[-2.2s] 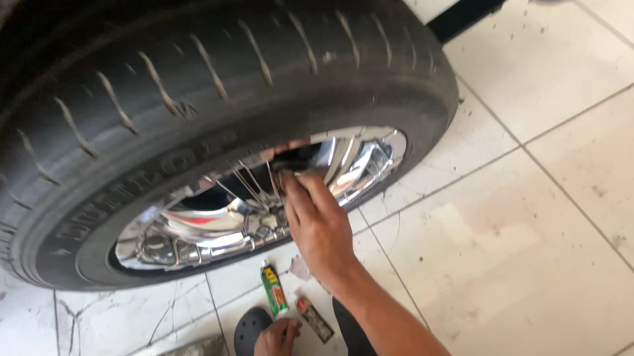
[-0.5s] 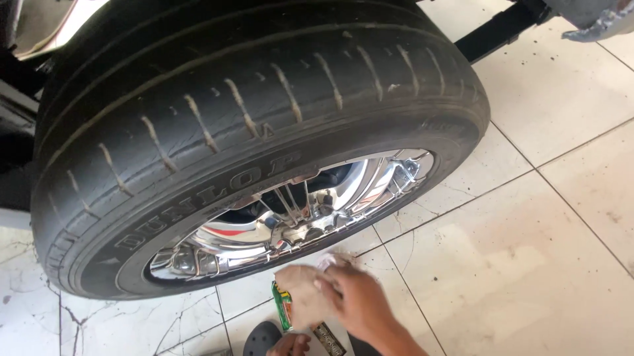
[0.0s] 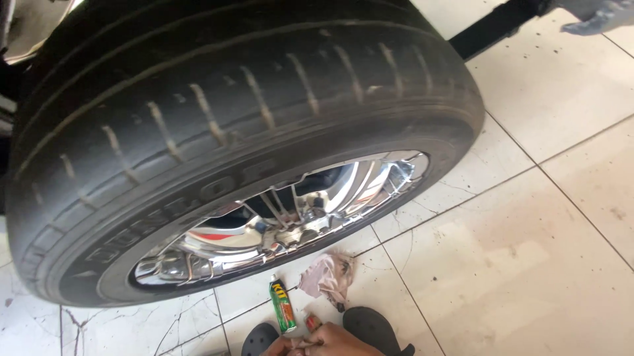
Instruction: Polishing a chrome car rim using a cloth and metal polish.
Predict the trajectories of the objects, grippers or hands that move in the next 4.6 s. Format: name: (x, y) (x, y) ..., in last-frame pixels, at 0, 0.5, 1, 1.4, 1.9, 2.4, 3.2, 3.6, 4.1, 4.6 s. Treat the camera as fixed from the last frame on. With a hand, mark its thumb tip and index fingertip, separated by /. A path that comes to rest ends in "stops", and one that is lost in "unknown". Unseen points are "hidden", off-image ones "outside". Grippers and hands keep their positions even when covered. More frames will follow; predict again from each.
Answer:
tan polishing cloth: (300, 347) outside (310, 330) (294, 325) (298, 354) (291, 351) outside (291, 353) (289, 351) (285, 346)
green metal polish tube: (282, 305) (282, 305) (282, 305) (282, 305) (282, 305) (290, 289) (361, 188) (340, 188) (332, 235) (328, 328)
right hand: (306, 353)/(310, 355) outside (332, 327)/(332, 321) (343, 286)/(343, 285) (292, 295)/(301, 283) (289, 287)/(291, 278) (347, 217)/(342, 196) (349, 212)/(334, 193) (347, 253)/(336, 233) (315, 299)/(316, 298)

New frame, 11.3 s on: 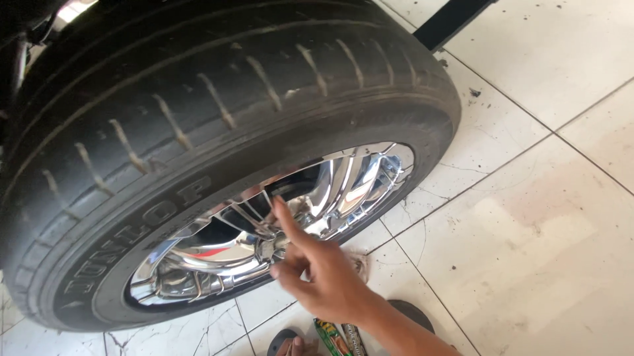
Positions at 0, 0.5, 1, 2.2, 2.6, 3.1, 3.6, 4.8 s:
tan polishing cloth: hidden hidden (288, 338) (270, 263) (286, 195) (288, 205) (306, 207) (304, 190)
right hand: (281, 267)/(283, 203) (264, 263)/(274, 187) (305, 347)/(289, 311) (285, 248)/(281, 214) (278, 239)/(274, 222) (264, 255)/(287, 200) (250, 237)/(267, 189) (273, 243)/(280, 203)

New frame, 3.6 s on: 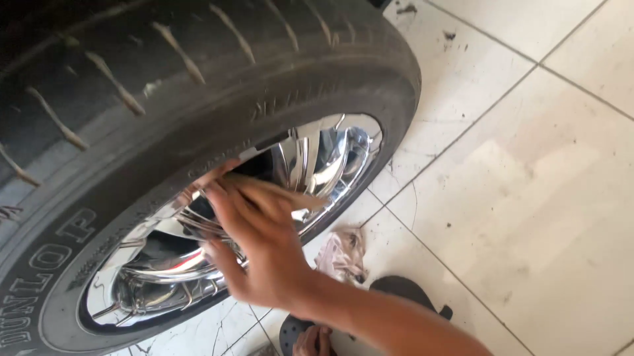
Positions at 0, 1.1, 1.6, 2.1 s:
tan polishing cloth: (267, 193) (261, 175) (264, 169) (264, 165)
left hand: (325, 331)/(327, 335) (326, 315)/(327, 322) unknown
right hand: (210, 239)/(214, 182) (239, 239)/(232, 196) (209, 229)/(197, 175) (225, 229)/(206, 182)

